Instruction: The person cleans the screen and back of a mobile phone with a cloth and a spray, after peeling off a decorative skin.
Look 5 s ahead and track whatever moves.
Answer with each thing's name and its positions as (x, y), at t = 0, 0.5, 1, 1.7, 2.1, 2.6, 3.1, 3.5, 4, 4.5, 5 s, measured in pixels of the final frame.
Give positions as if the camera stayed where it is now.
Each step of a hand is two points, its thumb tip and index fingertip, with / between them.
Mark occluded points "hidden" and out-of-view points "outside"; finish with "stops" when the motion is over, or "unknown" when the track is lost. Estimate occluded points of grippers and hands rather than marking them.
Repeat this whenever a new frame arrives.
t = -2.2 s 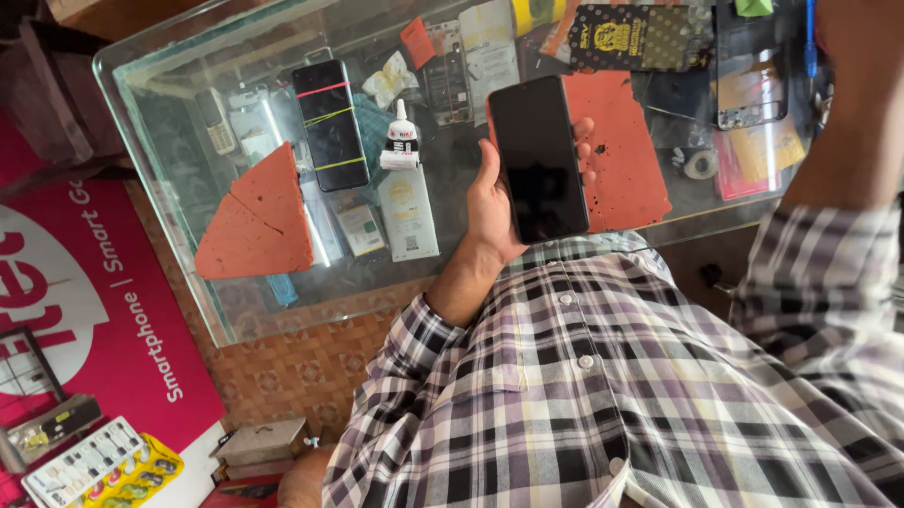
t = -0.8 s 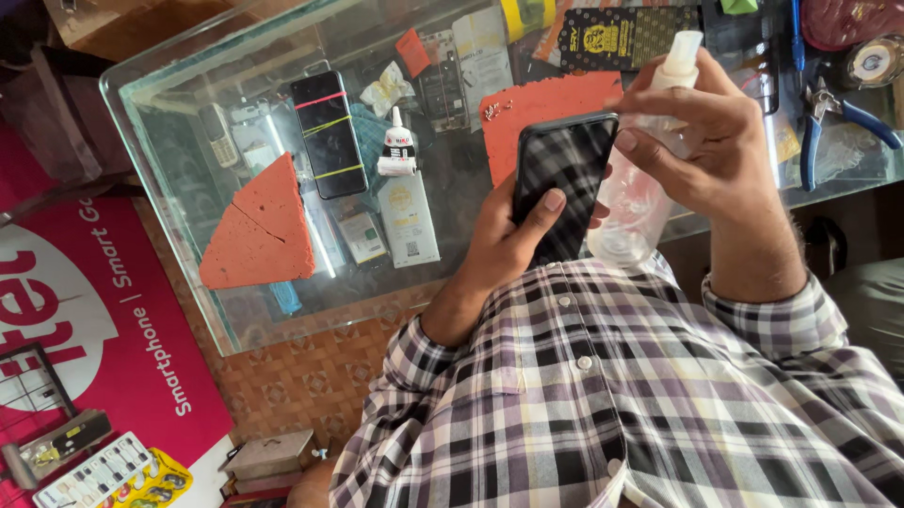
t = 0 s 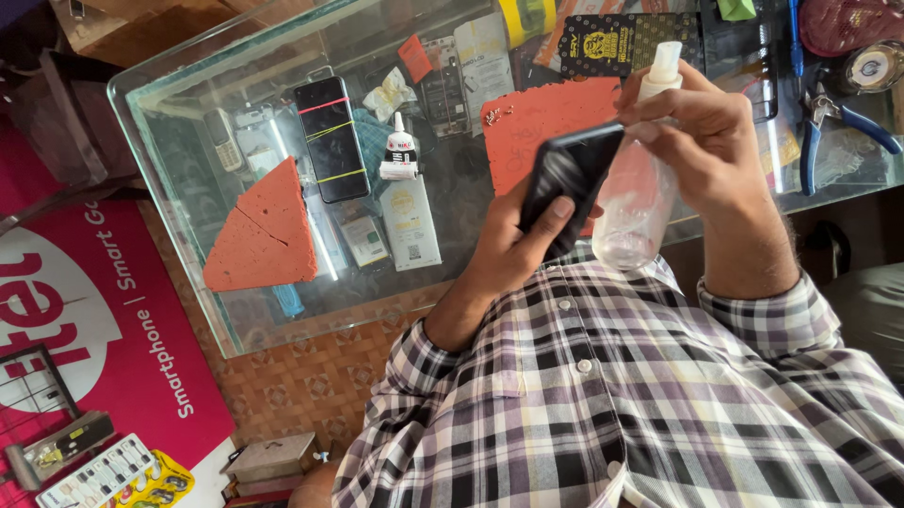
dark blue smartphone: (568, 186) (486, 142) (502, 144) (529, 129) (536, 138) (522, 126) (537, 144) (558, 147) (562, 122) (529, 137) (520, 134)
clear spray bottle: (638, 176) (648, 227) (640, 220) (616, 185) (627, 174) (618, 194) (661, 180) (626, 168) (634, 175) (603, 218) (621, 196)
left hand: (563, 205)/(575, 194) (424, 132)/(501, 93) (439, 136)/(526, 112) (476, 123)/(559, 111) (487, 132)/(568, 111) (459, 118)/(551, 91) (526, 135)/(531, 93) (494, 134)/(532, 76) (542, 160)/(556, 91) (484, 136)/(508, 65) (515, 120)/(519, 83)
right hand: (641, 131)/(628, 124) (676, 217)/(657, 87) (623, 223)/(660, 103) (577, 194)/(603, 119) (590, 167)/(625, 100) (590, 186)/(595, 128) (619, 171)/(660, 101) (598, 163)/(611, 102) (595, 172)/(622, 106) (575, 219)/(571, 167) (595, 203)/(602, 138)

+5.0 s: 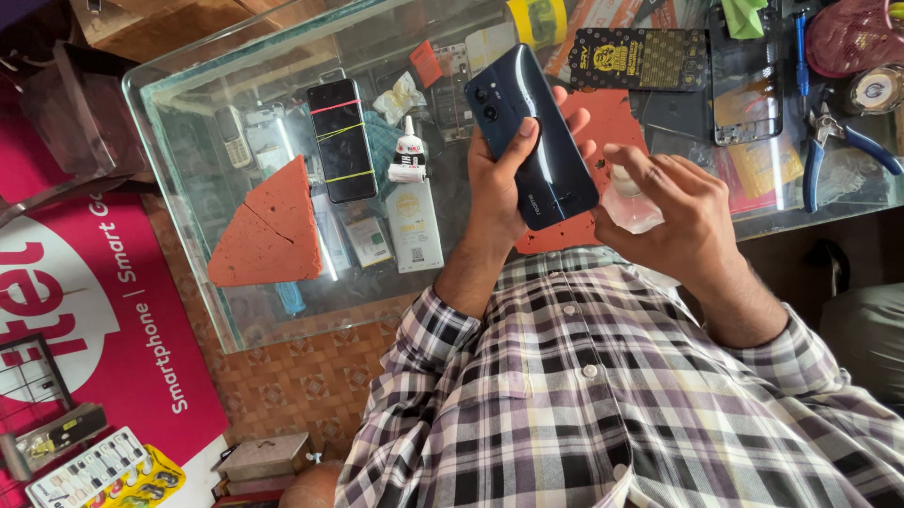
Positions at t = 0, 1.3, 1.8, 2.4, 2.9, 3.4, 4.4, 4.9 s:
dark blue smartphone: (531, 137) (530, 180) (537, 187) (546, 184) (544, 172) (542, 133) (545, 146) (561, 152)
green cleaning cloth: (743, 17) (743, 17) (743, 17) (692, 2) (549, 151) (542, 159) (520, 134) (539, 117)
left hand: (527, 123)/(532, 87) (533, 168)/(537, 146) (491, 162)/(552, 149) (499, 157)/(563, 143) (493, 154)/(546, 134) (495, 136)/(525, 95) (449, 157)/(522, 102) (483, 167)/(549, 119)
right hand: (604, 207)/(613, 142) (790, 17)/outside unknown

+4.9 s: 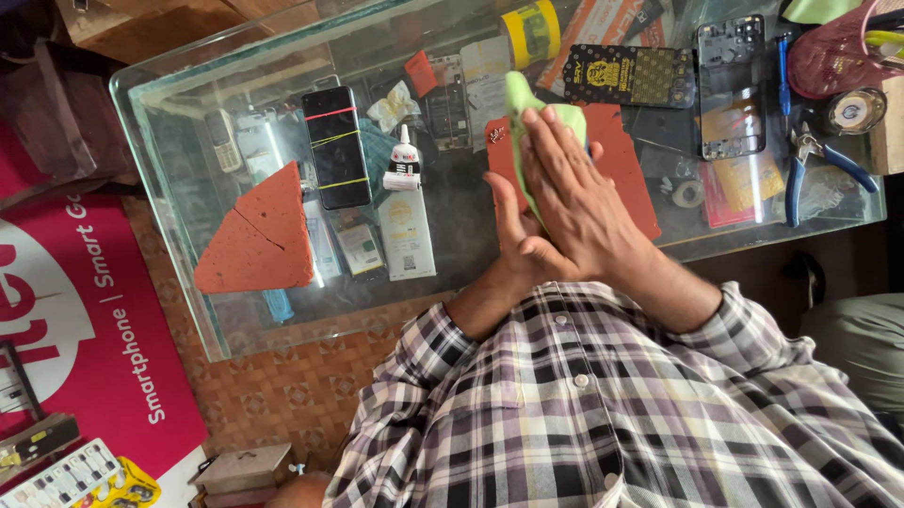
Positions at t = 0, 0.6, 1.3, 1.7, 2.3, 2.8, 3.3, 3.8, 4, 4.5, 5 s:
dark blue smartphone: (554, 162) (545, 162) (542, 189) (550, 208) (553, 208) (535, 183) (552, 187) (539, 190) (519, 169) (509, 157) (525, 171)
green cleaning cloth: (540, 130) (543, 168) (545, 153) (540, 183) (547, 175) (539, 156) (557, 143) (557, 133) (552, 147) (584, 146) (577, 153)
left hand: (477, 176)/(543, 130) (460, 172)/(528, 121) (502, 188)/(555, 135) (532, 222)/(577, 170) (543, 231)/(590, 185) (554, 211)/(540, 161) (575, 185)/(556, 185) (565, 189)/(551, 159) (536, 168)/(526, 141) (470, 134)/(516, 103) (461, 147)/(481, 105)
right hand: (518, 245)/(527, 143) (533, 291)/(523, 187) (541, 227)/(562, 104) (535, 236)/(535, 173) (543, 259)/(553, 176) (567, 214)/(563, 144) (584, 240)/(581, 142) (546, 255)/(573, 146) (532, 250)/(566, 152) (555, 217)/(588, 160) (592, 202)/(587, 172)

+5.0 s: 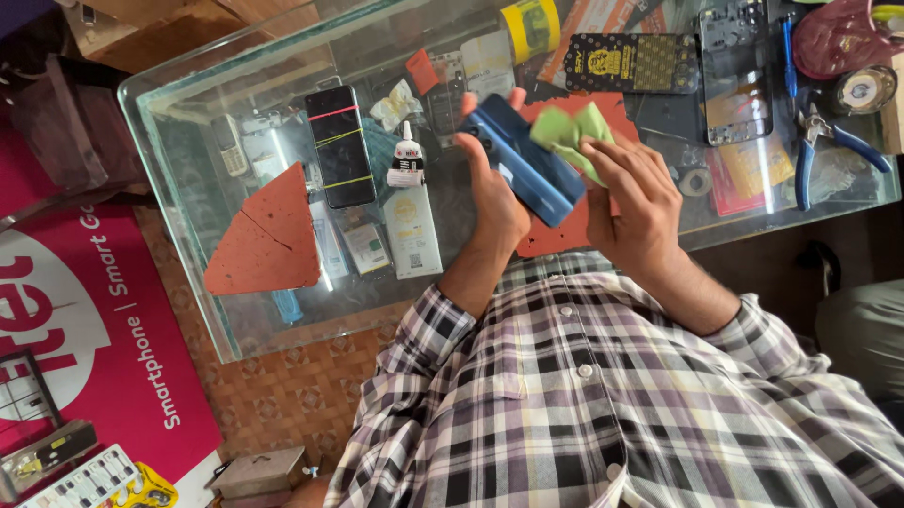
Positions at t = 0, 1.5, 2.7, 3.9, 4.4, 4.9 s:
dark blue smartphone: (521, 159) (513, 146) hidden (506, 160) (566, 160) (591, 159)
green cleaning cloth: (571, 137) (518, 137) hidden (543, 184) (591, 156) (516, 180)
left hand: (456, 137)/(475, 95) (446, 156)/(509, 110) (554, 215)/(518, 120) (523, 157)/(515, 120) (533, 178)/(533, 150) (530, 188)/(530, 168)
right hand: (589, 186)/(582, 156) (520, 260)/(514, 168) (528, 147)/(546, 159) (541, 166)/(547, 161) (593, 163)/(591, 143) (487, 238)/(521, 146)

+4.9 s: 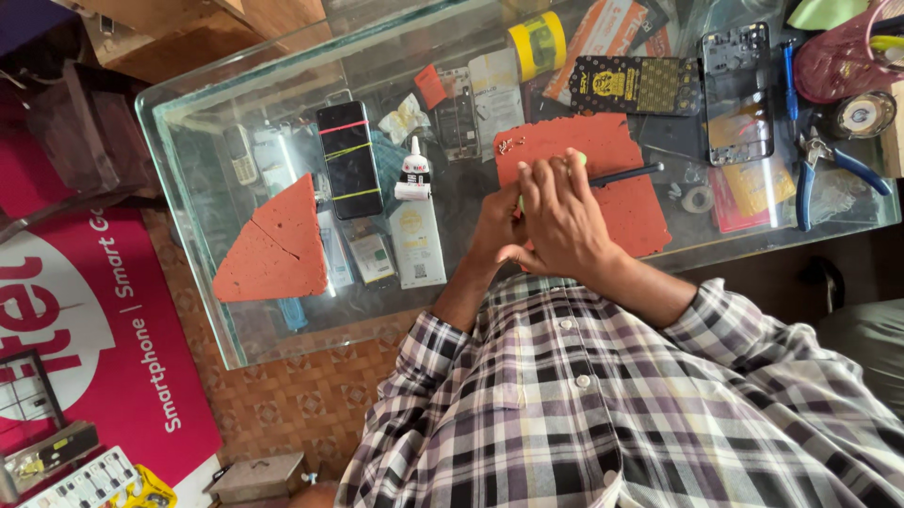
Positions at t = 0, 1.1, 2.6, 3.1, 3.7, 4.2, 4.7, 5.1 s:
dark blue smartphone: (599, 181) (566, 189) (543, 199) (555, 194) (541, 199) (572, 191) (566, 191) (562, 191)
green cleaning cloth: (525, 199) (583, 186) (557, 204) (576, 199) (558, 196) (629, 188) (619, 178) (607, 181)
left hand: (539, 206)/(539, 187) (573, 211)/(569, 182) (553, 206)/(539, 168) (540, 204)/(530, 183) (530, 202)/(523, 193) (537, 193)/(522, 183) stops
right hand: (496, 254)/(532, 166) (599, 186)/(600, 168) (552, 199)/(554, 180) (591, 196)/(587, 184) (568, 205)/(580, 192) (621, 206)/(624, 178) (610, 198)/(615, 152) (604, 198)/(610, 155)

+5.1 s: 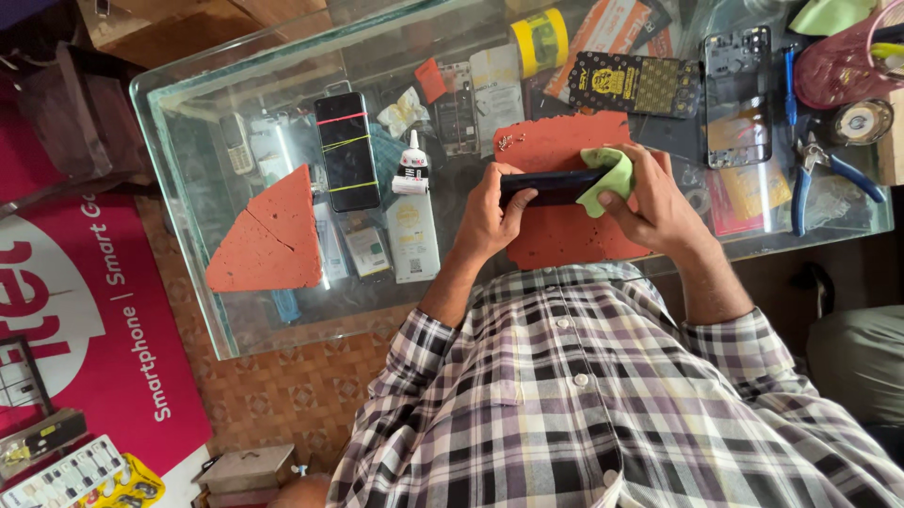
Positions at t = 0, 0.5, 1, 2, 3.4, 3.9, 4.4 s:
dark blue smartphone: (562, 186) (565, 184) (565, 186) (547, 173) (546, 171) (559, 164) (556, 163)
green cleaning cloth: (607, 178) (608, 185) (615, 181) (590, 144) (552, 162) (531, 165) (525, 176)
left hand: (536, 188)/(518, 177) (535, 188)/(518, 177) (532, 187)/(514, 176) (475, 180)/(520, 149) (470, 167)/(521, 155) (455, 164)/(522, 147) (455, 166)/(525, 148)
right hand: (604, 194)/(612, 151) (600, 186)/(606, 170) (612, 185)/(617, 166) (569, 171)/(602, 123) (540, 205)/(545, 157) (502, 251)/(514, 163) (505, 278)/(511, 187)

